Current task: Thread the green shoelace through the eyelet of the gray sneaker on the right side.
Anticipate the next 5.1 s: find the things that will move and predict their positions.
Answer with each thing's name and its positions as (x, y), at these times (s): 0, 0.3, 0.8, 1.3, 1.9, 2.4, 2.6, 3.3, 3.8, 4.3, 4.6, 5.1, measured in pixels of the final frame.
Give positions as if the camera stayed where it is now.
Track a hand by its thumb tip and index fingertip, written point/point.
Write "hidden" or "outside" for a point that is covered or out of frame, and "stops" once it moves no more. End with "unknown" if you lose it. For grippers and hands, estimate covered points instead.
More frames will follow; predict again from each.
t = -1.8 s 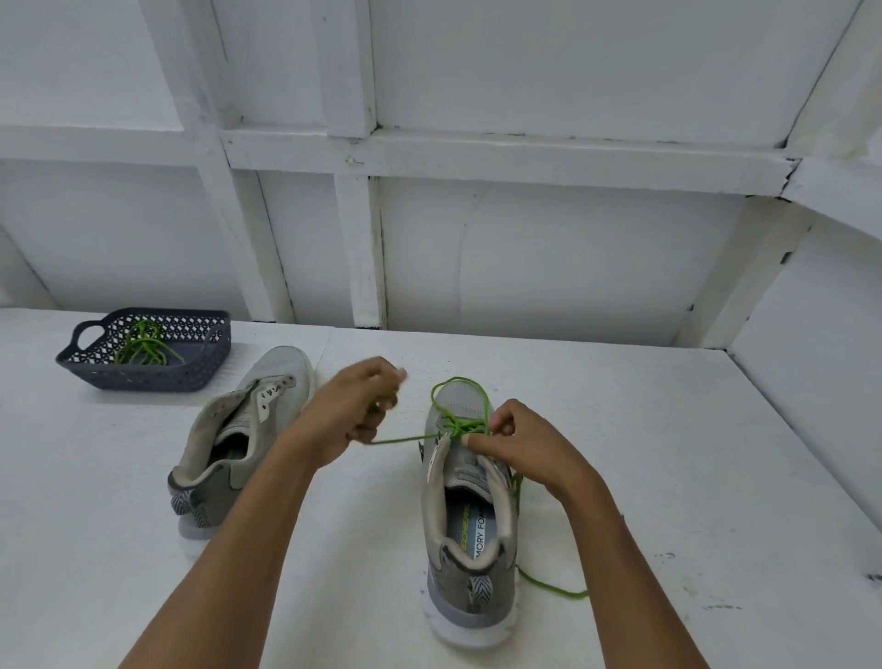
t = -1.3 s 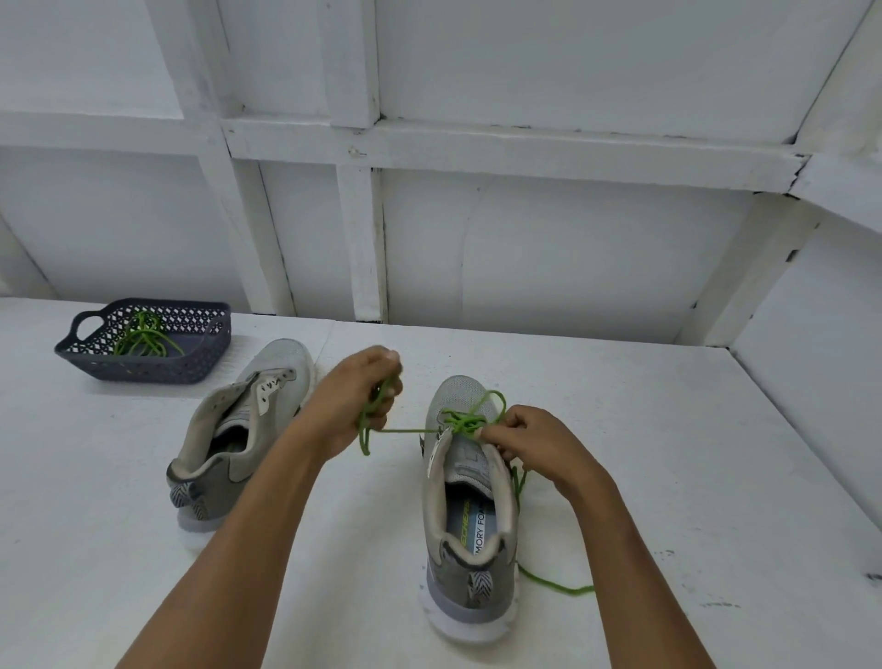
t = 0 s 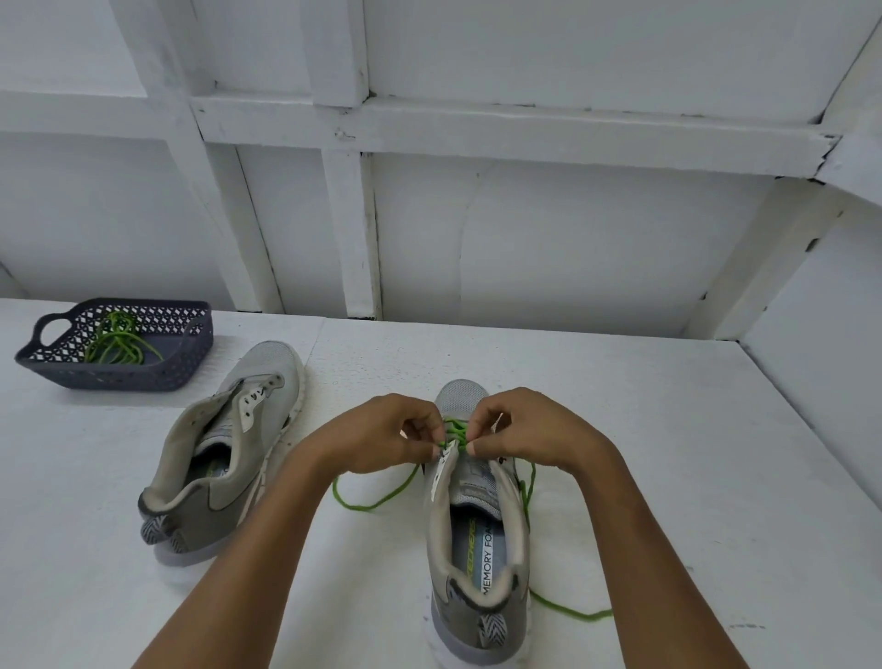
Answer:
left hand: (440, 452)/(444, 445) (437, 435)/(441, 434) (444, 430)/(437, 448) (435, 431)/(428, 454) (441, 446)/(439, 444) (441, 446)/(443, 444) (439, 443)/(441, 448) (438, 446)/(440, 447) (438, 434)/(435, 452) (433, 434)/(424, 465) (396, 419)/(400, 430) (412, 464)/(409, 465)
right hand: (469, 450)/(467, 443) (466, 442)/(465, 444) (477, 405)/(468, 427) (466, 445)/(462, 444) (469, 451)/(463, 446) (469, 449)/(461, 444) (462, 441)/(462, 446) (471, 412)/(470, 416) (461, 448)/(459, 443) (460, 433)/(471, 443) (468, 426)/(484, 429) (476, 450)/(498, 459)

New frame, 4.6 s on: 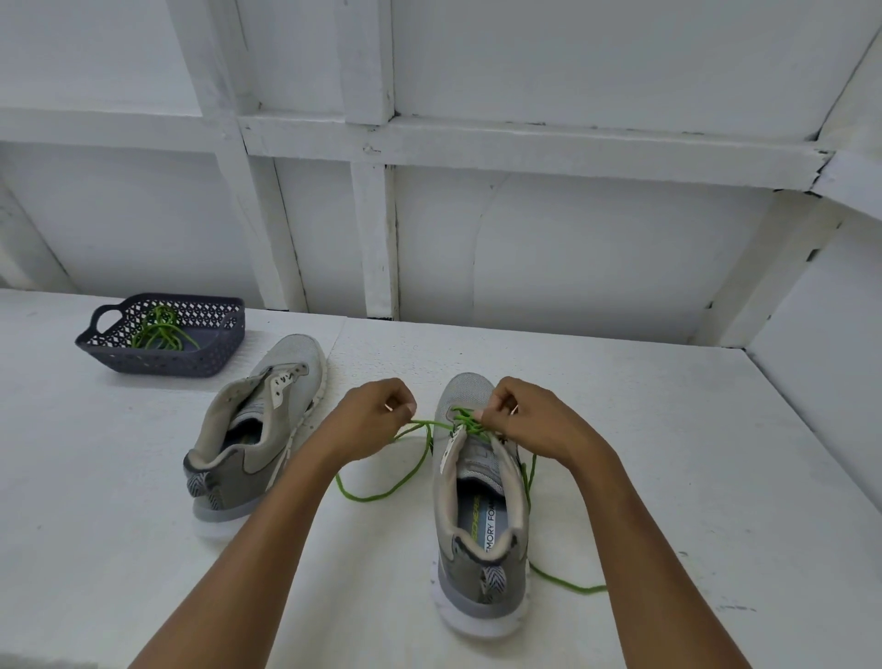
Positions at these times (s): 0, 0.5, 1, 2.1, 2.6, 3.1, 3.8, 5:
green shoelace: (463, 422) (469, 422) (469, 424) (468, 427) (467, 423) (474, 420) (483, 424) (486, 433)
left hand: (410, 403)/(414, 413) (424, 445)/(421, 447) (427, 442)/(419, 441) (427, 403)/(436, 403) (382, 338)/(396, 334) (465, 382)/(461, 390) (478, 413)/(474, 418) (472, 436)/(489, 426)
right hand: (476, 411)/(491, 415) (483, 431)/(503, 440) (484, 433)/(504, 446) (481, 404)/(476, 396) (504, 353)/(506, 385) (497, 382)/(492, 403) (497, 450)/(504, 451) (526, 423)/(522, 428)

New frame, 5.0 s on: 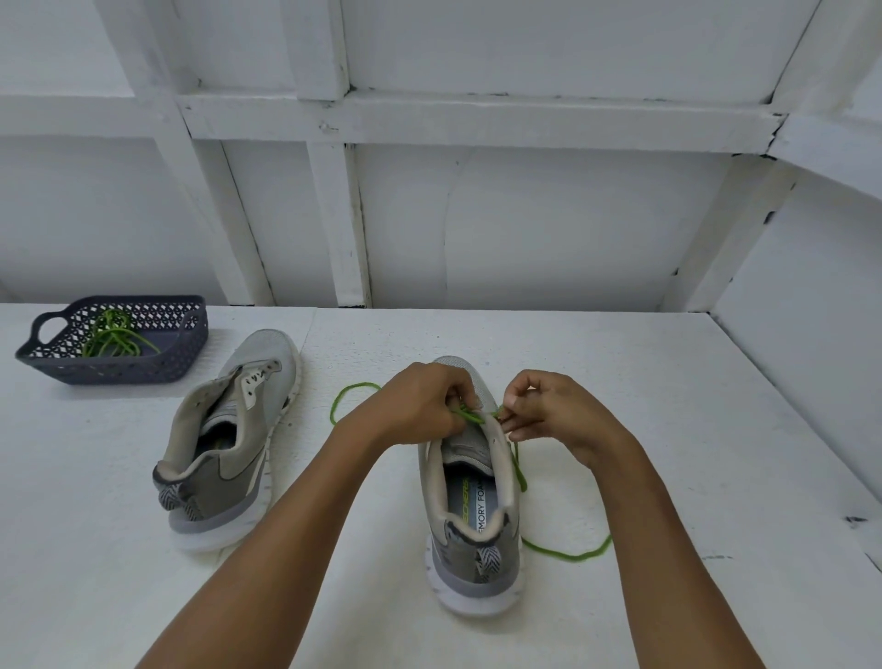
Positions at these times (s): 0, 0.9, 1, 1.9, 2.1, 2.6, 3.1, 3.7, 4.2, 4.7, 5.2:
green shoelace: (470, 415) (462, 406) (462, 406) (464, 407) (467, 406) (474, 412) (495, 419) (495, 419) (493, 418) (497, 413) (503, 412)
left hand: (456, 420)/(473, 408) (448, 416)/(457, 392) (447, 416)/(454, 392) (444, 417)/(454, 390) (442, 420)/(456, 391) (461, 417)/(468, 412) (471, 415)/(472, 410) (469, 401)/(458, 418) (445, 373)/(448, 387) (464, 365)/(469, 375) (510, 307)/(490, 333)
right hand: (508, 402)/(505, 408) (543, 350)/(547, 358) (536, 358)/(540, 369) (497, 410)/(500, 418) (523, 378)/(533, 389) (491, 425)/(491, 417) (496, 407)/(499, 423) (490, 400)/(510, 432) (486, 395)/(489, 407) (507, 344)/(524, 373) (567, 255)/(585, 288)

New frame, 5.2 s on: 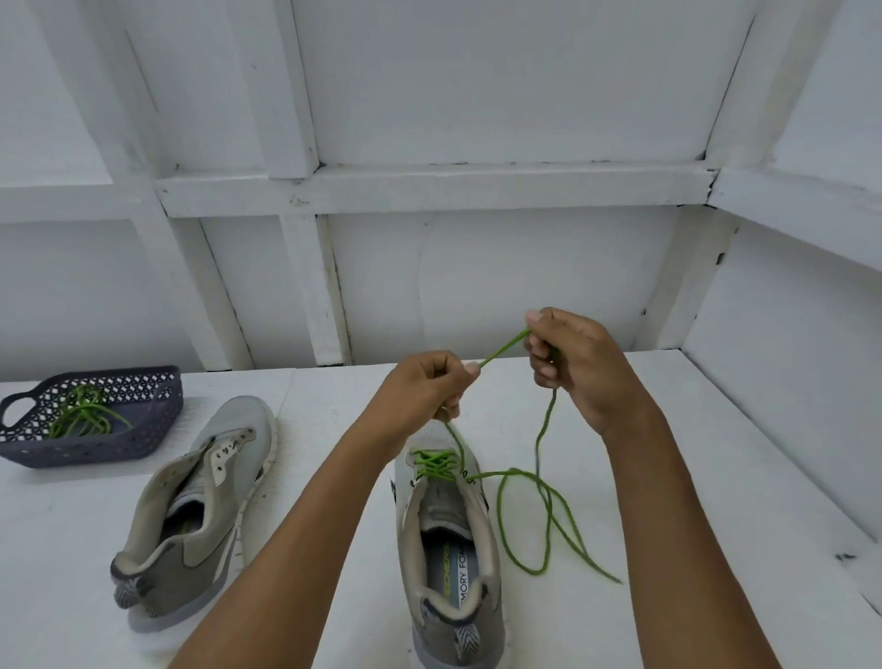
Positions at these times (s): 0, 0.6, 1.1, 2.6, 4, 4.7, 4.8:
green shoelace: (475, 473) (473, 467) (469, 465) (418, 464) (416, 459) (428, 465) (425, 464)
left hand: (476, 365)/(458, 391) (468, 340)/(473, 364) (346, 353)/(341, 369) (403, 477)/(403, 495) (395, 484)/(404, 484) (377, 445)/(381, 455) (396, 481)/(394, 491)
right hand: (524, 313)/(544, 345) (495, 336)/(514, 369) (564, 303)/(578, 333) (433, 480)/(428, 483) (416, 481)/(420, 484) (440, 472)/(451, 457) (443, 465)/(464, 462)

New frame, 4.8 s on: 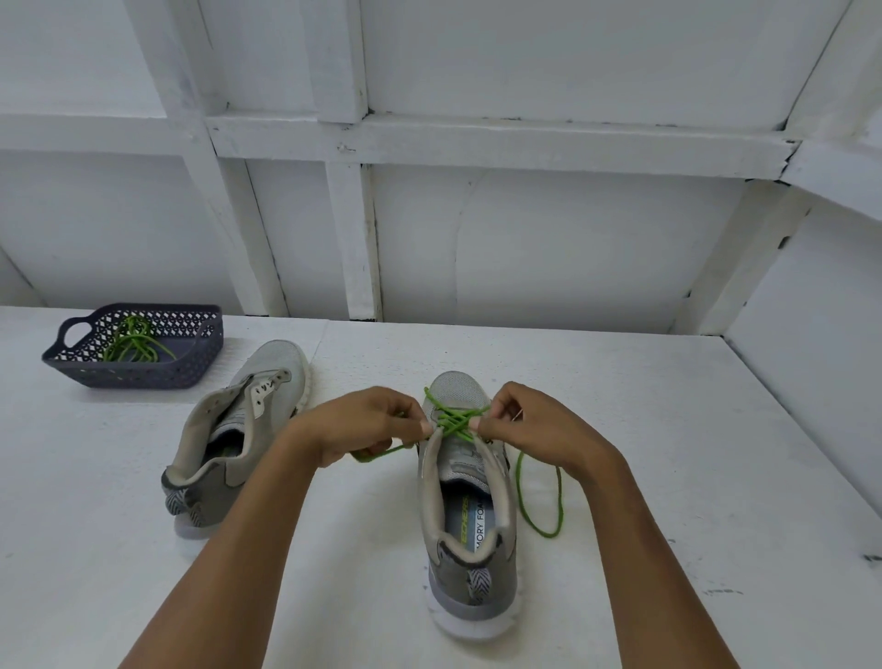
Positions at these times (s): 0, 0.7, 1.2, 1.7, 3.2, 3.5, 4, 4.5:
green shoelace: (453, 419) (457, 421) (450, 419) (448, 419) (450, 425) (463, 422) (473, 424) (458, 419)
left hand: (424, 432)/(421, 441) (430, 419)/(424, 434) (426, 431)/(422, 439) (424, 431)/(422, 438) (419, 436)/(414, 447) (387, 413)/(390, 429) (404, 437)/(408, 453) (438, 422)/(441, 438)
right hand: (471, 422)/(491, 422) (476, 401)/(495, 409) (451, 379)/(476, 392) (451, 370)/(450, 378) (484, 424)/(503, 450) (507, 428)/(537, 448) (523, 436)/(537, 453) (467, 433)/(470, 436)

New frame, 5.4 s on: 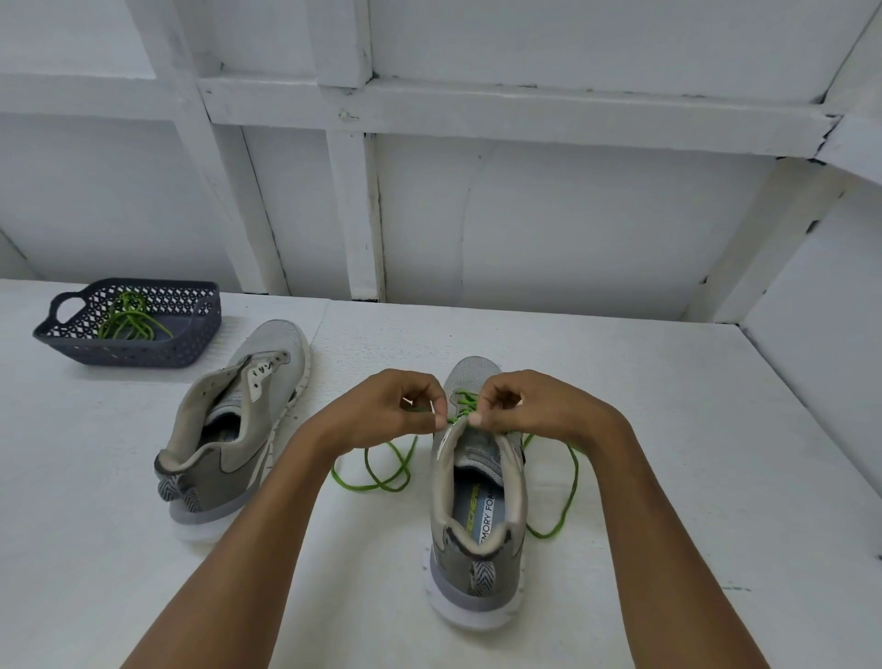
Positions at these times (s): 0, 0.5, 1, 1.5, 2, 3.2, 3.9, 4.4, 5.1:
green shoelace: (466, 406) (460, 405) (461, 407) (470, 409) (459, 408) (474, 411) (475, 410) (496, 429) (549, 533)
left hand: (446, 419)/(447, 417) (450, 418)/(450, 411) (445, 408)/(446, 431) (440, 406)/(443, 418) (443, 424)/(446, 418) (428, 402)/(421, 439) (407, 392)/(412, 397) (482, 424)/(491, 421) (493, 434)/(502, 412)
right hand: (467, 417)/(479, 424) (462, 409)/(476, 421) (468, 406)/(475, 419) (485, 409)/(489, 408) (469, 427)/(469, 424) (494, 421)/(517, 423) (515, 442)/(515, 446) (511, 437)/(512, 438) (519, 432)/(511, 433)

